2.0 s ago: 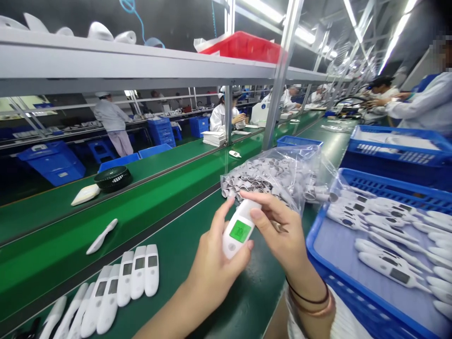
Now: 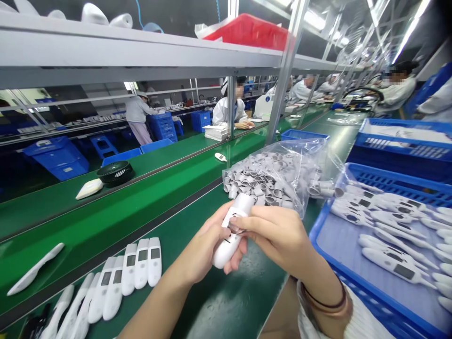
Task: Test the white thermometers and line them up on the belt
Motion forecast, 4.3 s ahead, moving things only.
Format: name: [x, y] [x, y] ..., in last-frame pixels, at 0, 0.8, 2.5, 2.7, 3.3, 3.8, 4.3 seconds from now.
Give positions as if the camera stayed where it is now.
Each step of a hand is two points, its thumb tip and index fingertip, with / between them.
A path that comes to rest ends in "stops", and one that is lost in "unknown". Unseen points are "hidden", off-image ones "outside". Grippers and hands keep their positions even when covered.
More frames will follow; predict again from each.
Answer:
white digital thermometer: [230, 235] [228, 218] [200, 209] [202, 202] [171, 197] [144, 206] [144, 206]
white digital thermometer: [220, 157] [220, 157] [220, 157] [220, 157] [220, 157] [190, 162] [205, 168]
white probe cap: hidden hidden hidden hidden hidden [234, 199] [238, 190]
thin metal pry tool: [239, 218] hidden hidden [260, 229] hidden hidden hidden
left hand: [237, 228]/[248, 207] [238, 223]/[225, 186] [216, 213]/[207, 178] [214, 211]/[205, 178] [177, 197]/[172, 193] [184, 177]/[178, 176] [197, 170]/[199, 171]
right hand: [245, 220]/[230, 226] [236, 229]/[225, 221] unknown

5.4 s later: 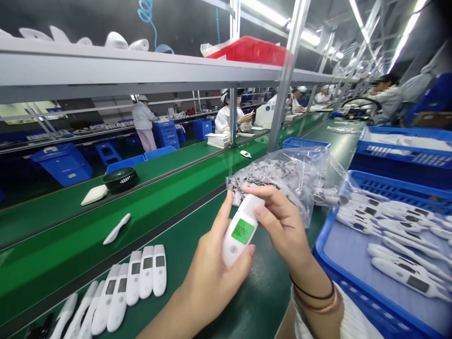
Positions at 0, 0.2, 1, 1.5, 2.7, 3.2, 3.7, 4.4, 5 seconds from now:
white digital thermometer: [241, 233] [246, 239] [275, 250] [263, 237] [235, 218] [238, 224] [234, 229] [236, 221] [224, 210]
white probe cap: [251, 204] [256, 209] [277, 219] [269, 215] [222, 192] [236, 198] [239, 204] [239, 201] [226, 193]
thin metal pry tool: hidden hidden hidden hidden [244, 220] [248, 222] [244, 226] [251, 270] hidden
left hand: [252, 242]/[231, 191] [258, 248]/[233, 193] [276, 266]/[250, 204] [263, 254]/[248, 255] [236, 217]/[242, 212] [236, 215]/[245, 217] [235, 214]/[244, 214] [238, 237]/[236, 196] [224, 225]/[219, 188]
right hand: [253, 199]/[243, 191] [257, 204]/[245, 192] [280, 222]/[264, 205] [273, 212]/[259, 200] [247, 218]/[254, 236] [243, 220]/[251, 234] [238, 224]/[243, 236] [243, 238]/[236, 237] [223, 199]/[225, 202]

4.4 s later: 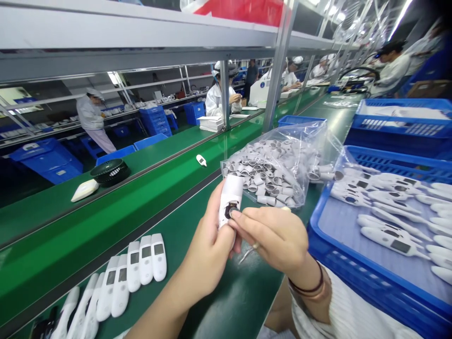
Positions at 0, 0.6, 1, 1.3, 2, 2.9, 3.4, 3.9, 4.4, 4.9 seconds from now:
white digital thermometer: [229, 206] [216, 195] [195, 189] [198, 177] [159, 186] [11, 270] stops
white digital thermometer: [201, 160] [201, 160] [201, 160] [201, 160] [201, 160] [189, 167] [226, 195] [239, 214] [238, 214] [240, 208]
white probe cap: [233, 185] [217, 177] [195, 163] [198, 161] [160, 183] [21, 259] stops
white probe cap: hidden hidden hidden hidden hidden [229, 178] [256, 171] [249, 183] stops
thin metal pry tool: [247, 254] hidden hidden hidden hidden hidden [281, 172] [283, 185] [285, 202] [284, 198]
left hand: [233, 221]/[229, 179] [218, 210]/[211, 172] [205, 203]/[196, 169] [203, 195]/[196, 168] [164, 186]/[157, 185] [183, 164]/[187, 163] [234, 197]/[219, 167] [256, 220]/[233, 177] [255, 219]/[236, 176] [249, 214]/[235, 224]
right hand: [238, 223]/[230, 222] [216, 184]/[219, 187] [227, 187]/[230, 182] [228, 191]/[231, 185] [232, 185]/[233, 185] [226, 178]/[225, 177] [257, 162]/[249, 161] [250, 177]/[239, 171] [246, 186]/[237, 173] [248, 181]/[239, 170]

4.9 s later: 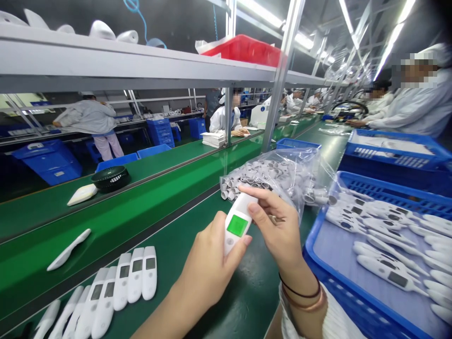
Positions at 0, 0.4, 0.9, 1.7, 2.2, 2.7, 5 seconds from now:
white digital thermometer: [237, 226] [232, 222] [220, 218] [226, 230] [225, 218] [208, 212] hidden
white digital thermometer: [388, 273] [388, 273] [388, 273] [388, 273] [388, 273] [388, 273] [439, 244]
white probe cap: [246, 202] [243, 200] [218, 190] [234, 201] [226, 198] [206, 190] hidden
thin metal pry tool: [277, 219] [261, 218] [243, 217] [276, 228] [255, 241] hidden hidden
left hand: [245, 232]/[231, 241] [244, 233]/[223, 222] [221, 206]/[227, 200] [228, 234]/[235, 198] [227, 231]/[217, 192] [218, 216]/[211, 185] [420, 252]/[419, 250]
right hand: [245, 201]/[237, 189] [241, 207]/[234, 187] [232, 210]/[239, 222] [248, 215]/[245, 216] [224, 223]/[231, 225] [248, 201]/[248, 196] unknown

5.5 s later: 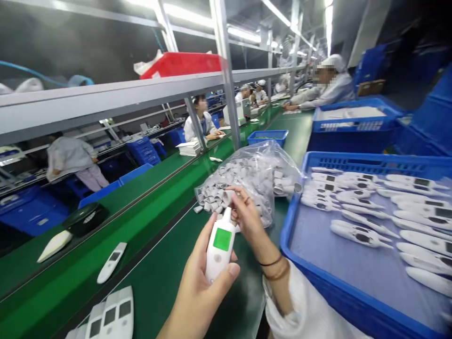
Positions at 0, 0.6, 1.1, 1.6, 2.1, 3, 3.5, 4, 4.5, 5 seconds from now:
white digital thermometer: [221, 247] [151, 270] [154, 263] [154, 260] [139, 259] [144, 275] [142, 260] [157, 249] [133, 240] [160, 222]
white probe cap: hidden [152, 235] [151, 240] [149, 238] [134, 226] [163, 236] [155, 229] [164, 222] [138, 215] [169, 208]
thin metal pry tool: hidden hidden hidden hidden [190, 237] [181, 249] [189, 255] hidden hidden hidden
left hand: [237, 253]/[216, 216] [198, 262]/[178, 214] [202, 254]/[192, 261] [200, 252]/[195, 257] [161, 233]/[177, 233] [180, 266]/[193, 227] [184, 260]/[176, 213] [184, 247]/[180, 212] [163, 241]/[156, 207] [167, 228]/[164, 213]

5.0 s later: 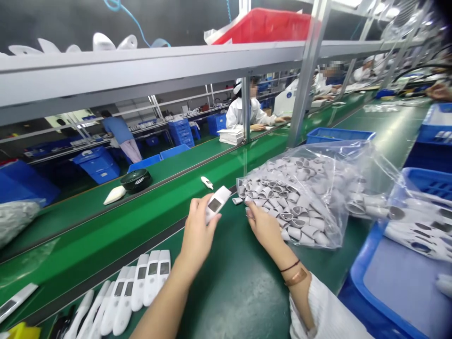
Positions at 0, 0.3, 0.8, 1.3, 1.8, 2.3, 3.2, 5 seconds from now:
white digital thermometer: [215, 204] [178, 201] [160, 212] [160, 212] [160, 212] [160, 212] [160, 212] hidden
white digital thermometer: [206, 182] [206, 182] [209, 178] [203, 195] [248, 250] [250, 252] [253, 261] hidden
white probe cap: [223, 193] [179, 198] [166, 204] [166, 204] [166, 204] [166, 204] [166, 204] hidden
white probe cap: [249, 212] [243, 215] [244, 212] [244, 208] [274, 207] [260, 225] [265, 235] hidden
thin metal pry tool: hidden hidden [242, 223] [261, 223] [312, 223] [307, 249] [318, 263] hidden
left hand: [214, 212]/[212, 195] [184, 200]/[178, 197] [205, 183]/[200, 182] [201, 181]/[207, 180] [259, 255]/[252, 207] [269, 272]/[241, 207] [274, 287]/[244, 211] unknown
right hand: [250, 212]/[247, 206] [248, 215]/[240, 209] [246, 214]/[238, 210] [245, 208]/[243, 204] [278, 199]/[273, 192] [264, 216]/[255, 203] [266, 221]/[261, 212] unknown

